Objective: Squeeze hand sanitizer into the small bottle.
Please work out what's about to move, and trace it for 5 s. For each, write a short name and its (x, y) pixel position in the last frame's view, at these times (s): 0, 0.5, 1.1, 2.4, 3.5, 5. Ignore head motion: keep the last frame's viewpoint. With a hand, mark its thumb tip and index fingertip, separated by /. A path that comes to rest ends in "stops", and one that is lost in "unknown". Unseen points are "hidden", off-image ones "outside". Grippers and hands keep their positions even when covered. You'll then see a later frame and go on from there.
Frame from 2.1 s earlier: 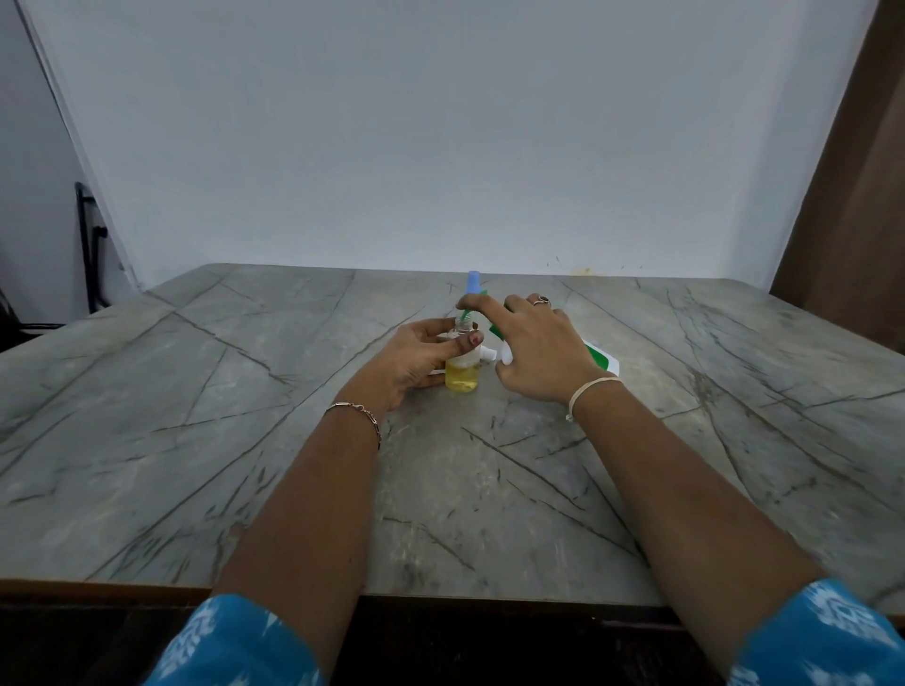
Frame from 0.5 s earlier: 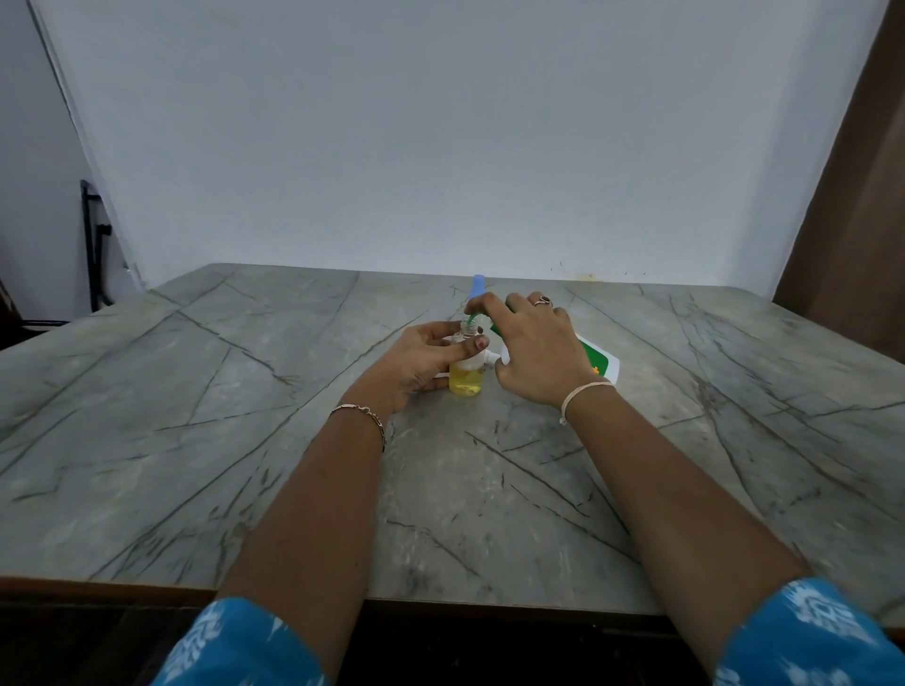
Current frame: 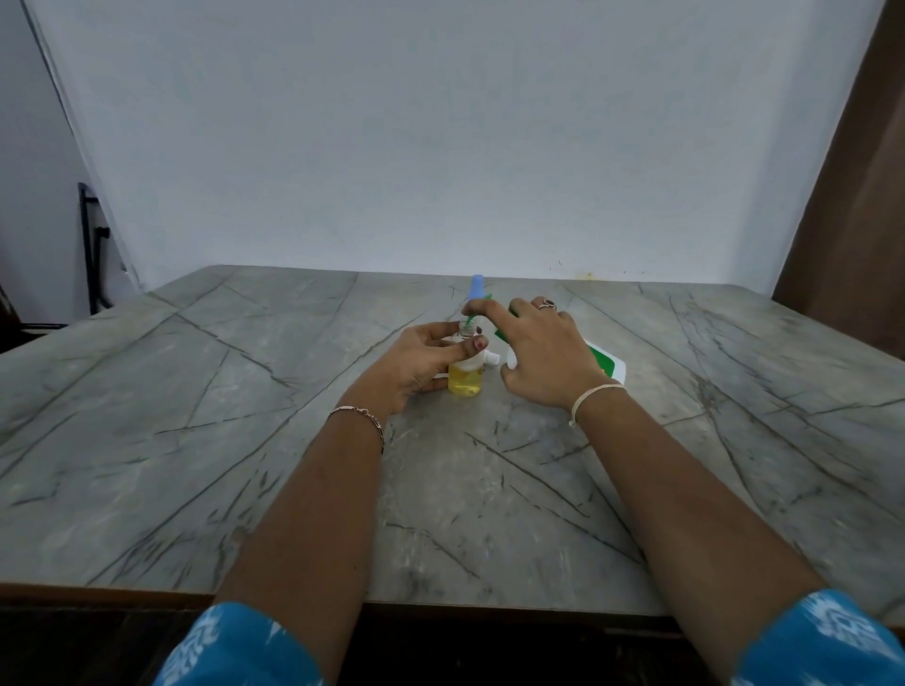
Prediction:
left hand: (483, 337)/(470, 329) (483, 356)/(475, 336) (492, 382)/(480, 332) stops

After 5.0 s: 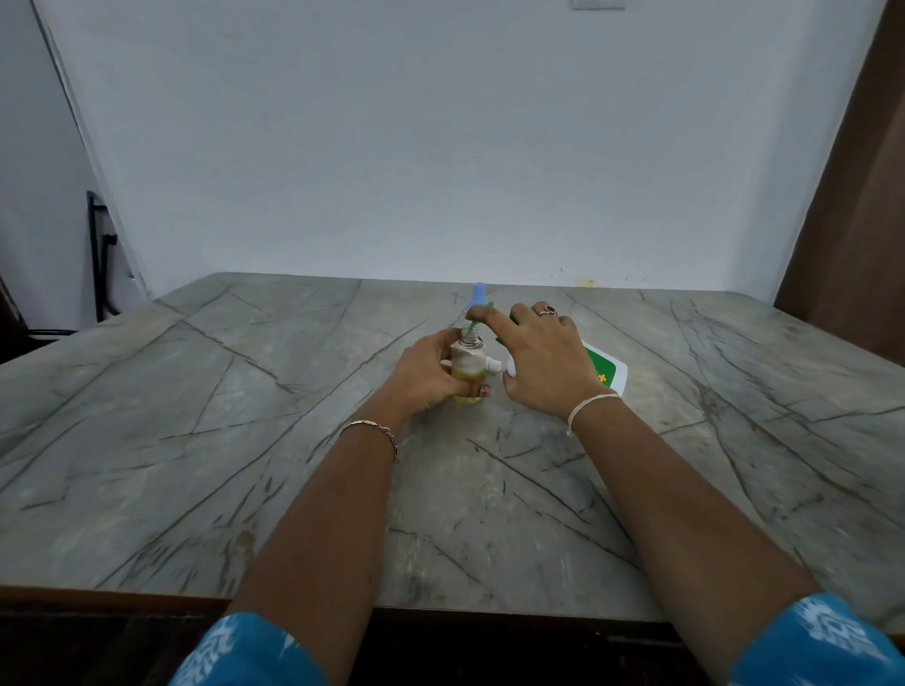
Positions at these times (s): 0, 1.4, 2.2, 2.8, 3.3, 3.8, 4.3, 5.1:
right hand: (505, 368)/(477, 307) (503, 369)/(479, 308) (501, 368)/(479, 308) (498, 368)/(469, 289) (505, 370)/(476, 304) stops

